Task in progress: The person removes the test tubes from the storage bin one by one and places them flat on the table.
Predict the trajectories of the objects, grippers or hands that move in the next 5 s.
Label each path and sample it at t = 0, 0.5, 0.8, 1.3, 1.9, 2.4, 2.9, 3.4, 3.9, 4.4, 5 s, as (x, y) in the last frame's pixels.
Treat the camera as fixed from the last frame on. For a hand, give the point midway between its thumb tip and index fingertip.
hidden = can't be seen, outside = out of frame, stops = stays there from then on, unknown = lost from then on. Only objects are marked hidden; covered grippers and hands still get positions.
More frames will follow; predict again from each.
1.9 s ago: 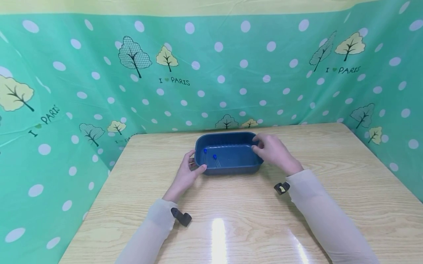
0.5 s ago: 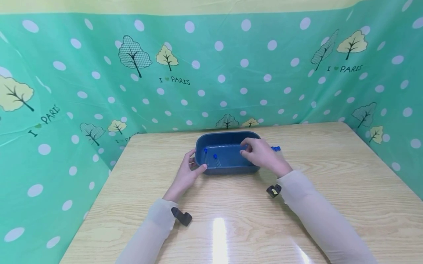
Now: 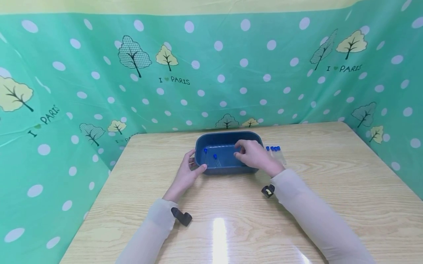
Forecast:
right hand: (232, 152) (227, 154) (224, 154) (220, 155) (215, 155) stops

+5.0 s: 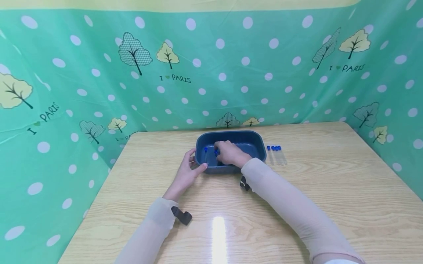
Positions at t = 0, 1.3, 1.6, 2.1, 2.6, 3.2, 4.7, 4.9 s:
clear test tube with blue cap: (219, 155) (220, 148) (221, 148) (223, 148) (226, 147) (230, 146) (247, 145) (250, 145)
right hand: (213, 153) (215, 148) (217, 147) (219, 148) (222, 148) (226, 146) (243, 145) (245, 145)

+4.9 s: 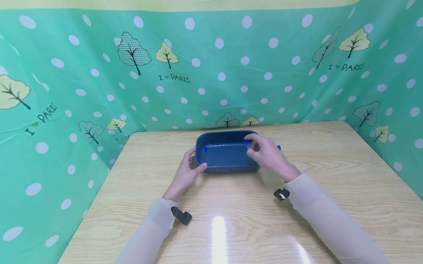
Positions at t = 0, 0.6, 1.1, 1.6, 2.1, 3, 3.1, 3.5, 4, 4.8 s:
clear test tube with blue cap: (249, 145) (255, 145) (261, 144) (266, 144) (271, 143) (279, 143) (280, 143) (282, 145) (284, 145) (285, 148)
right hand: (245, 145) (251, 144) (258, 142) (263, 142) (267, 142) (277, 142) (278, 142) (280, 143) (282, 144) (283, 146)

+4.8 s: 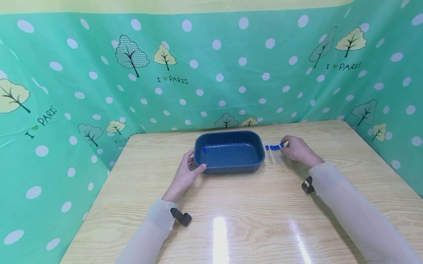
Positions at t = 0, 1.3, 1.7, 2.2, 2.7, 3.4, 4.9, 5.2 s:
right hand: (281, 146) (282, 148) (282, 148) (282, 147) (282, 147) (282, 146) (267, 141) (262, 142)

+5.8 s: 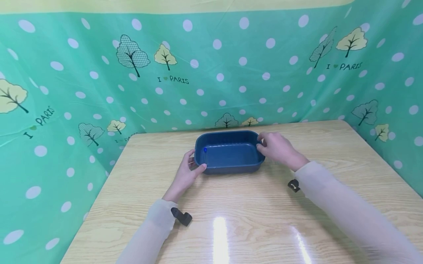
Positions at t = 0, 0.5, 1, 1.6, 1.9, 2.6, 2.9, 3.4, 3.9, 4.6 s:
right hand: (256, 143) (249, 143) (244, 143) (238, 146) (235, 146) (229, 148) (227, 148) (223, 148) (217, 150) (211, 150)

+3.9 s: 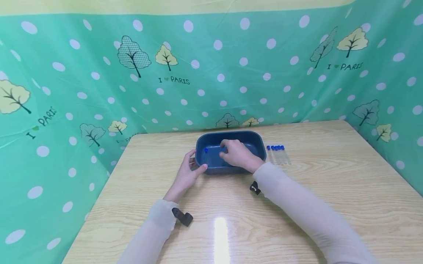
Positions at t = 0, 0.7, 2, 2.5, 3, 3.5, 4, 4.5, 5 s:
right hand: (218, 150) (211, 151) (203, 153) stops

